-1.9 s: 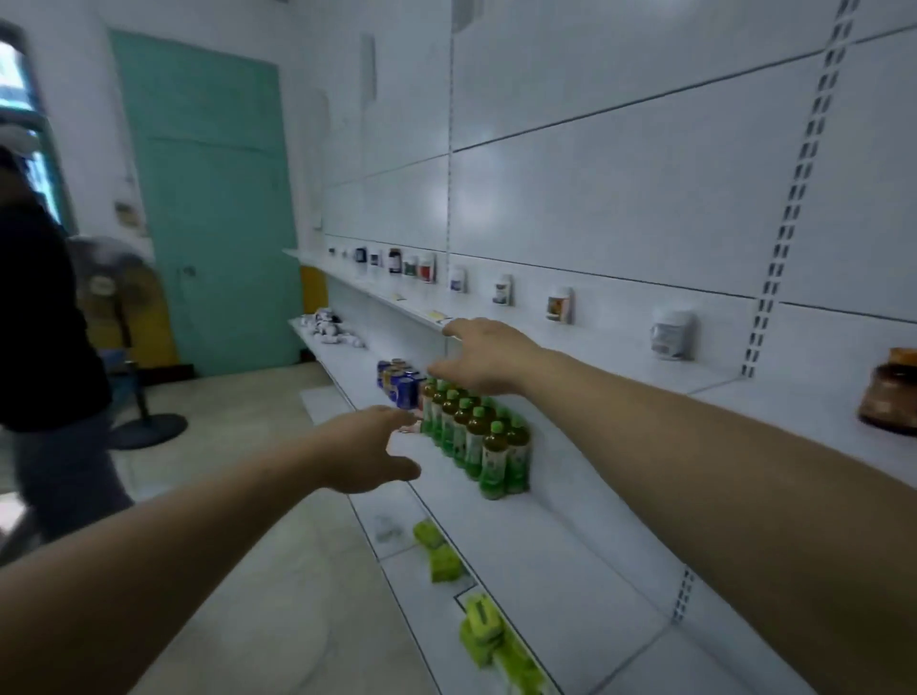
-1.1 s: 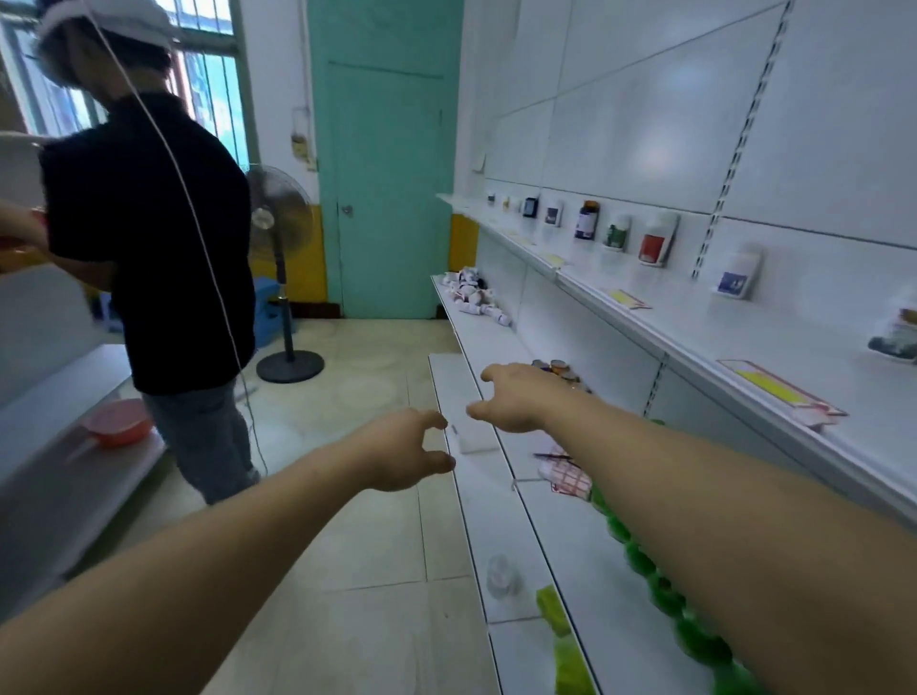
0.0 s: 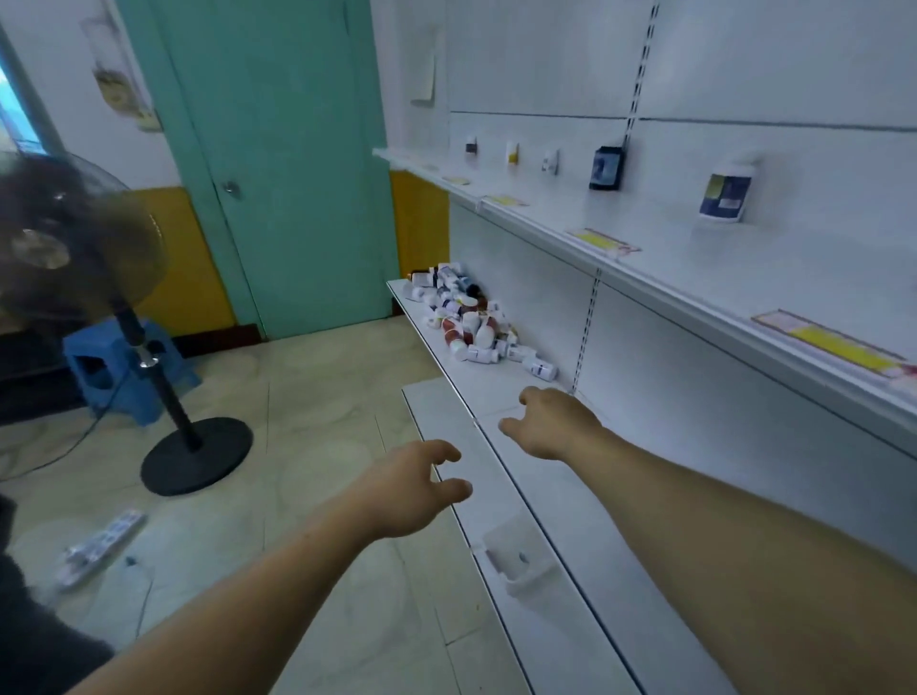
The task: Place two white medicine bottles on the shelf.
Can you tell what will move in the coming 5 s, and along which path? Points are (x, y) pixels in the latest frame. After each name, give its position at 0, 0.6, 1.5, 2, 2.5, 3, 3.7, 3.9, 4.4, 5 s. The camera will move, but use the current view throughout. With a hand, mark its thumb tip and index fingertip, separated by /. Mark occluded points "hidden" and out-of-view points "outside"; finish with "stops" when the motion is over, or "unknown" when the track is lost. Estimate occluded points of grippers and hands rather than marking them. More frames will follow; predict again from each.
white bottle with red label: hidden (441, 296) (469, 320) (465, 299) (447, 267) (396, 244) (357, 309) (347, 361) (682, 540) hidden
white bottle with red label: hidden (455, 301) (480, 317) (480, 295) (448, 278) (378, 258) (269, 312) (241, 376) outside hidden
left hand: (469, 476)/(460, 447) (404, 330)/(410, 324) (460, 332)/(484, 317) (473, 297)/(481, 288) (456, 244)/(462, 267) (395, 234)/(411, 253) (359, 282)/(365, 325) (345, 322)/(364, 384) (673, 458)/(811, 578) unknown
right hand: (501, 417)/(524, 399) (453, 328)/(476, 328) (469, 334)/(499, 335) (490, 310)/(505, 312) (478, 284)/(477, 287) (400, 256)/(418, 275) (294, 310)/(329, 334) (254, 366)/(325, 417) outside unknown

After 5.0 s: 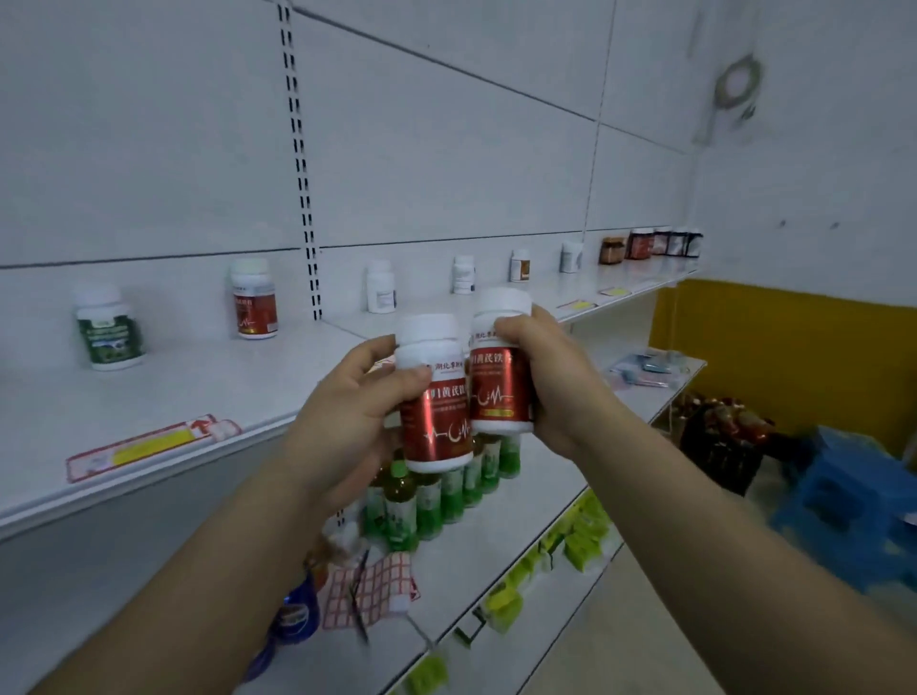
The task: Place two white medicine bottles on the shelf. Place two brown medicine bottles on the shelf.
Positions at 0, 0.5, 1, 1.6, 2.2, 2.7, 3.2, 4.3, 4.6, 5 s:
white bottle with red label: (434, 393) (291, 314) (281, 308) (277, 304) stops
white bottle with red label: (502, 361) (361, 288) (313, 291) (307, 286) (307, 286) (304, 299) stops
left hand: (428, 377)/(421, 339) (293, 306)/(262, 268) (283, 323)/(245, 256) (273, 317)/(242, 269) (273, 315)/(248, 286) (252, 305)/(196, 277) outside unknown
right hand: (489, 327)/(486, 312) (336, 272)/(341, 252) (292, 291)/(296, 265) (284, 289)/(290, 257) (288, 295)/(290, 262) (260, 230)/(249, 199) outside unknown

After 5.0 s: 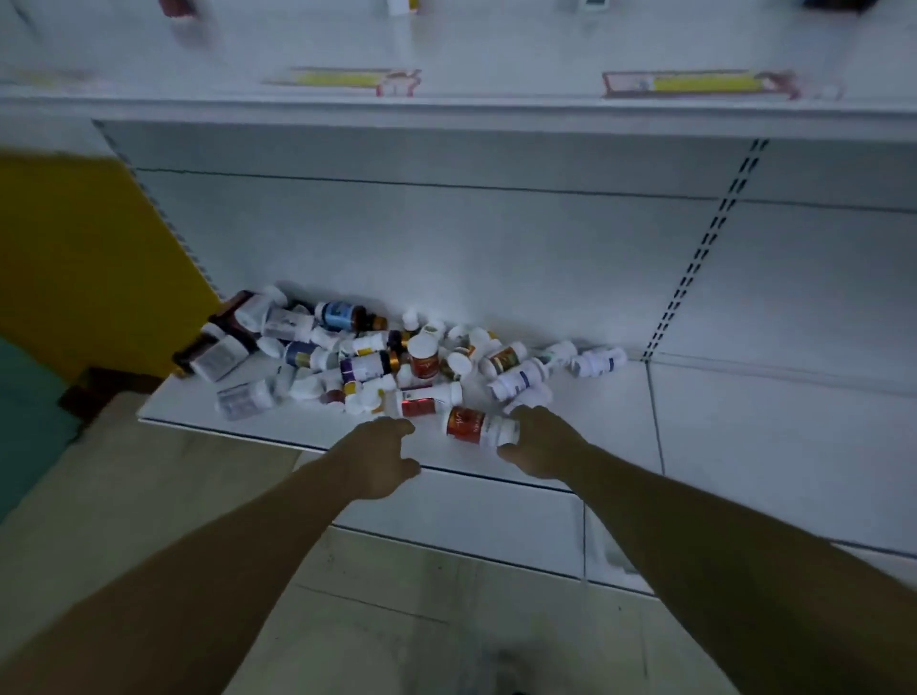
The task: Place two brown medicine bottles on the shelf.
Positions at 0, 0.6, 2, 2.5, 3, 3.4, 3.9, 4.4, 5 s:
white bottle with red label: (427, 401) (435, 400) (372, 328) hidden hidden hidden hidden hidden hidden
white bottle with red label: (480, 427) (473, 429) (497, 422) hidden hidden hidden hidden hidden outside
left hand: (423, 462)/(412, 419) (424, 420)/(427, 378) (337, 339)/(403, 319) unknown
right hand: (493, 445)/(510, 418) (492, 445)/(504, 412) (538, 319)/(555, 310) unknown

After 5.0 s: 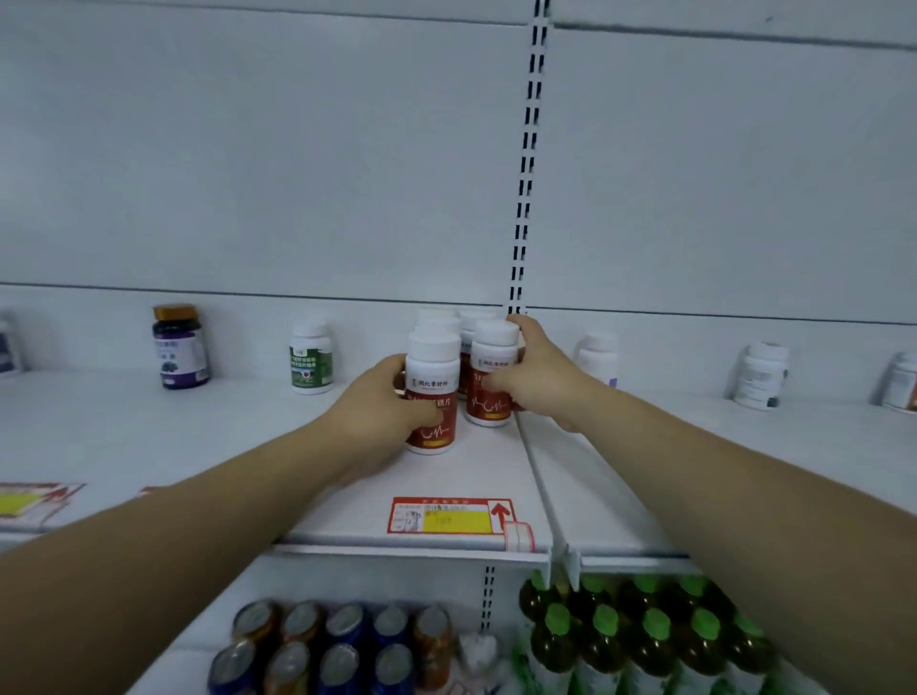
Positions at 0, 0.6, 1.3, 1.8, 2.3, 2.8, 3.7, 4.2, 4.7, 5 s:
left hand: (441, 410)/(429, 359) (444, 399)/(425, 356) (440, 385)/(405, 332) (109, 467)/(102, 388) unknown
right hand: (481, 380)/(496, 319) (466, 370)/(483, 326) (493, 330)/(503, 280) (160, 323)/(195, 276) outside outside outside outside outside outside

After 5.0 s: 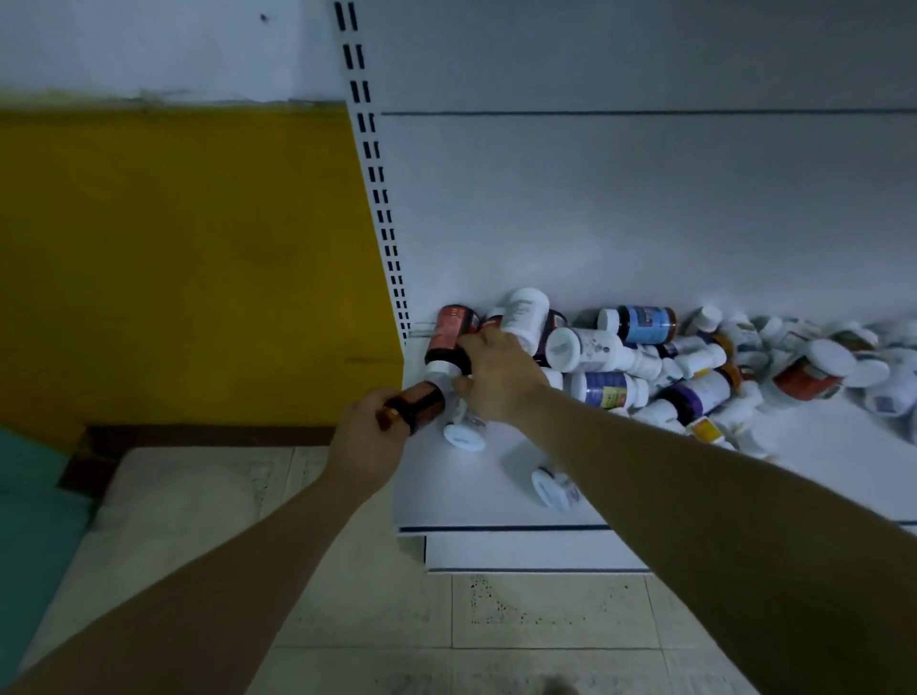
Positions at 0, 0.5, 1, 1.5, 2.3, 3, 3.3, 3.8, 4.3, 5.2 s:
small brown bottle with orange cap: (413, 408) (400, 421) (369, 405) (608, 453) hidden hidden hidden hidden hidden hidden
brown Fe bottle with white cap: (450, 341) (447, 331) (426, 345) (860, 547) hidden hidden hidden hidden hidden hidden
left hand: (398, 414)/(397, 391) (408, 422)/(394, 379) (366, 382)/(361, 364) (665, 370)/(689, 366) unknown
right hand: (456, 375)/(462, 336) (441, 357)/(437, 326) (415, 365)/(427, 317) outside/(896, 447) unknown

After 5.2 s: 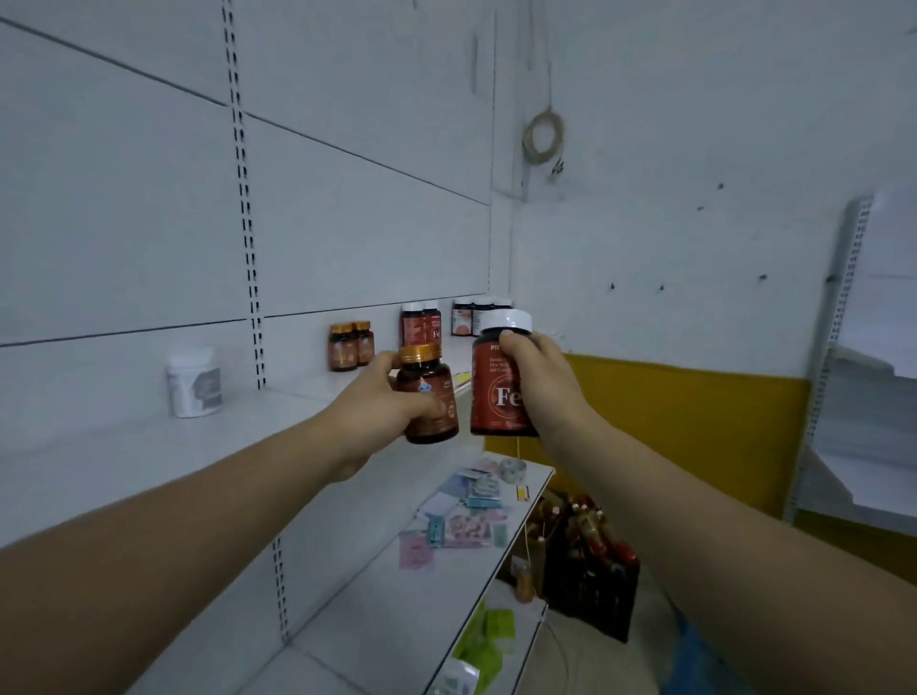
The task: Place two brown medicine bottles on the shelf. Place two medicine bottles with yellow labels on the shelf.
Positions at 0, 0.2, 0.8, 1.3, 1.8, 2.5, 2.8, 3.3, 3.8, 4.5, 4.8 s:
small brown bottle with orange cap: (426, 394) (422, 364) (388, 355) (363, 353) (357, 352) (353, 350) (353, 350) (353, 350) (353, 350) hidden hidden
brown Fe bottle with white cap: (504, 374) (482, 336) (440, 332) (426, 333) (430, 332) (453, 325) (448, 325) (450, 331) hidden hidden hidden
left hand: (442, 406)/(424, 357) (436, 372)/(420, 340) (399, 358)/(378, 339) (376, 354)/(352, 339) (374, 355)/(331, 334) (466, 359)/(426, 358) (473, 356)/(428, 357) (444, 348)/(409, 343) (395, 507)/(296, 502) unknown
right hand: (500, 332)/(503, 339) (476, 306)/(480, 311) (420, 321)/(417, 313) (408, 338)/(402, 317) (412, 337)/(403, 318) (436, 329)/(430, 313) (431, 330)/(424, 315) (427, 299)/(412, 279) (290, 407)/(193, 362) unknown

